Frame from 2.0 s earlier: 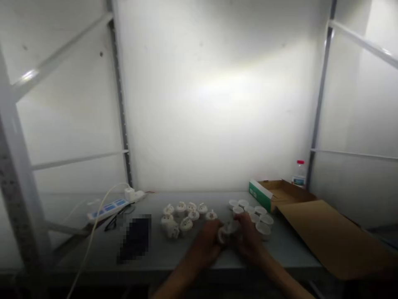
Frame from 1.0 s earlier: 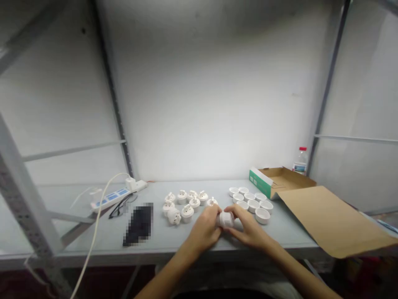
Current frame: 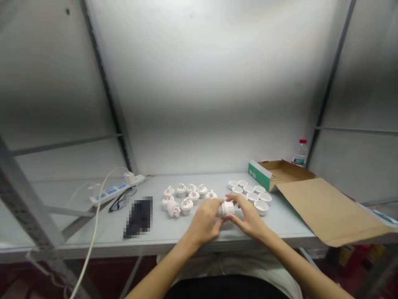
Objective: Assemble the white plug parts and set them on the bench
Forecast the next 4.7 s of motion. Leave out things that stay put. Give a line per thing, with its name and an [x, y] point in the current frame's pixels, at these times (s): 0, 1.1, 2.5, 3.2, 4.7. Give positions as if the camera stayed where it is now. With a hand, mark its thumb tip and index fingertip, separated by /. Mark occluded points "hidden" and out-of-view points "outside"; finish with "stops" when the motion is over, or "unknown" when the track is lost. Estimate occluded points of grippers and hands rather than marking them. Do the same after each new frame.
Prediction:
right hand: [228, 214]/[226, 199] [227, 213]/[227, 209] [226, 216]/[223, 206] [226, 214]/[227, 211] [226, 221]/[223, 204]

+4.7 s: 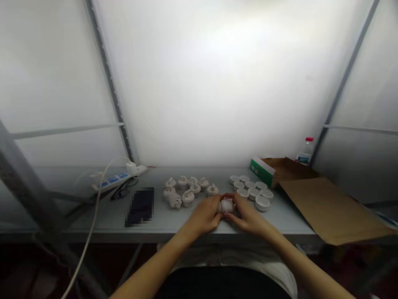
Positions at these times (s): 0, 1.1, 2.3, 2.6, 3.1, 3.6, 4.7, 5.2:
right hand: [226, 215]/[223, 198] [227, 207]/[229, 205] [228, 207]/[229, 202] [228, 206]/[229, 201] [228, 205]/[228, 204] [228, 206]/[228, 204] [227, 212]/[226, 201] [228, 206]/[230, 205]

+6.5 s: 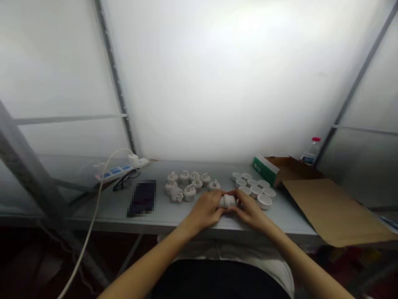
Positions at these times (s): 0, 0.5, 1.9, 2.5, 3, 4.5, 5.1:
right hand: [229, 208]/[227, 197] [228, 209]/[227, 197] [227, 209]/[227, 201] [233, 207]/[228, 199] [229, 206]/[229, 200] [228, 204]/[231, 204] [229, 205]/[231, 205]

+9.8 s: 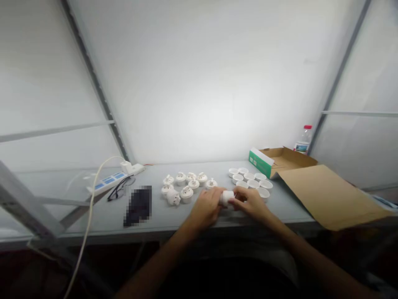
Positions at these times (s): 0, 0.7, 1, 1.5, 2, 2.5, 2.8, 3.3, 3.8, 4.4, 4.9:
white plug body: [223, 198] [224, 199] [223, 195] [224, 199] [232, 198] [224, 182] stops
white plug cap: [229, 197] [231, 198] [233, 191] [231, 197] [233, 190] [224, 175] stops
white plug body: [211, 184] [211, 184] [211, 184] [211, 184] [211, 184] [211, 184] [212, 184] [214, 193] [223, 197] [223, 197] [220, 199]
white plug cap: [241, 184] [241, 184] [241, 184] [241, 184] [241, 184] [241, 184] [239, 183] [232, 195] [230, 197] stops
left hand: [222, 204]/[228, 194] [228, 207]/[228, 194] [231, 204]/[225, 188] [226, 206]/[226, 198] [214, 194]/[219, 191] [207, 196]/[209, 181] [213, 199]/[219, 187] [219, 201]/[219, 184] [219, 203]/[228, 184] [222, 204]/[228, 188] [226, 208]/[228, 196]
right hand: [227, 200]/[233, 200] [229, 199]/[233, 199] [232, 195]/[230, 185] [229, 204]/[228, 193] [233, 194]/[230, 185] [231, 196]/[226, 194] [233, 196]/[229, 188] [230, 201]/[226, 190] [226, 205]/[227, 193] stops

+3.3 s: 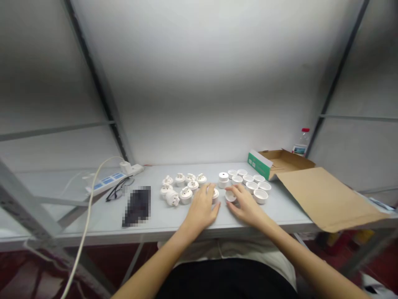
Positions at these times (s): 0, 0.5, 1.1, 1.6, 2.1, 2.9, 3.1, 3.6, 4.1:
white plug body: [213, 194] [222, 198] [222, 199] [219, 201] stops
left hand: [218, 202]/[218, 185] [218, 205]/[227, 186] [221, 205]/[227, 189] [225, 209]/[227, 197] [222, 207]/[228, 194] [224, 209]/[228, 196] [224, 209]/[229, 195] [225, 209]/[229, 196] [227, 210]/[228, 200]
right hand: [229, 202]/[225, 191] [225, 206]/[226, 194] [226, 205]/[226, 193] [225, 206]/[226, 196] [224, 207]/[226, 196] [224, 208]/[226, 198] stops

